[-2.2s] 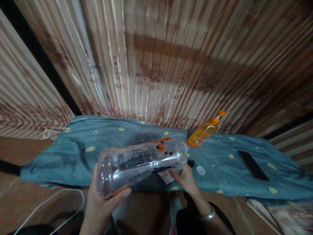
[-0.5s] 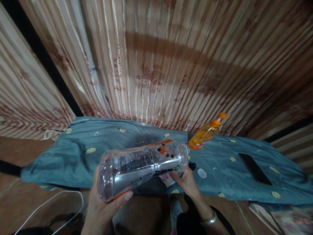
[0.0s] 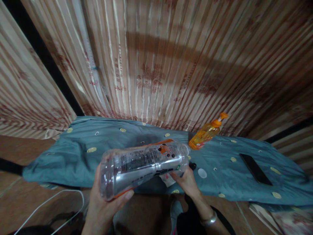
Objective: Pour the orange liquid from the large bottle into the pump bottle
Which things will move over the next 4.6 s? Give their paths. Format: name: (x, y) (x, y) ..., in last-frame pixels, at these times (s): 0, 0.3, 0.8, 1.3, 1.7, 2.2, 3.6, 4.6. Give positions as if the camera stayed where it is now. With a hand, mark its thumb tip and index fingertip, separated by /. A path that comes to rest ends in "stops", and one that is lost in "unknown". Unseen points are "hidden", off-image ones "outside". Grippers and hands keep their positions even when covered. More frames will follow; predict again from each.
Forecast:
left hand: (134, 182)/(111, 156) (133, 182)/(112, 157) (134, 183)/(112, 157) (133, 183)/(112, 157) (133, 183)/(111, 156) (133, 184)/(117, 161) (133, 182)/(111, 156) (134, 183)/(111, 156)
right hand: (170, 169)/(171, 159) (170, 169)/(171, 162) (170, 169)/(171, 164) stops

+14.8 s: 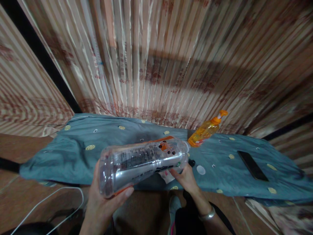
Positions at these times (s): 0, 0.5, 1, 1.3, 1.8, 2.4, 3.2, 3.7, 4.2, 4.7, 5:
right hand: (169, 166)/(171, 160) (169, 166)/(172, 162) (169, 167)/(171, 160) (169, 166)/(171, 161) (169, 166)/(172, 162) (169, 166)/(172, 161) (168, 168)/(171, 160) (173, 165)/(179, 149) stops

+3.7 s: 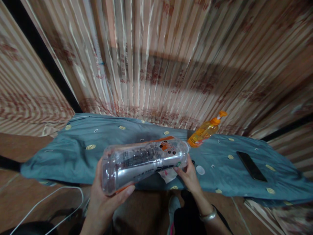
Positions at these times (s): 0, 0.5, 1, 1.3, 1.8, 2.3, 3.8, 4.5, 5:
left hand: (134, 178)/(112, 151) (134, 178)/(115, 153) (134, 177)/(114, 154) (132, 175)/(113, 152) (133, 174)/(116, 153) (132, 175)/(115, 151) (131, 174)/(115, 150) stops

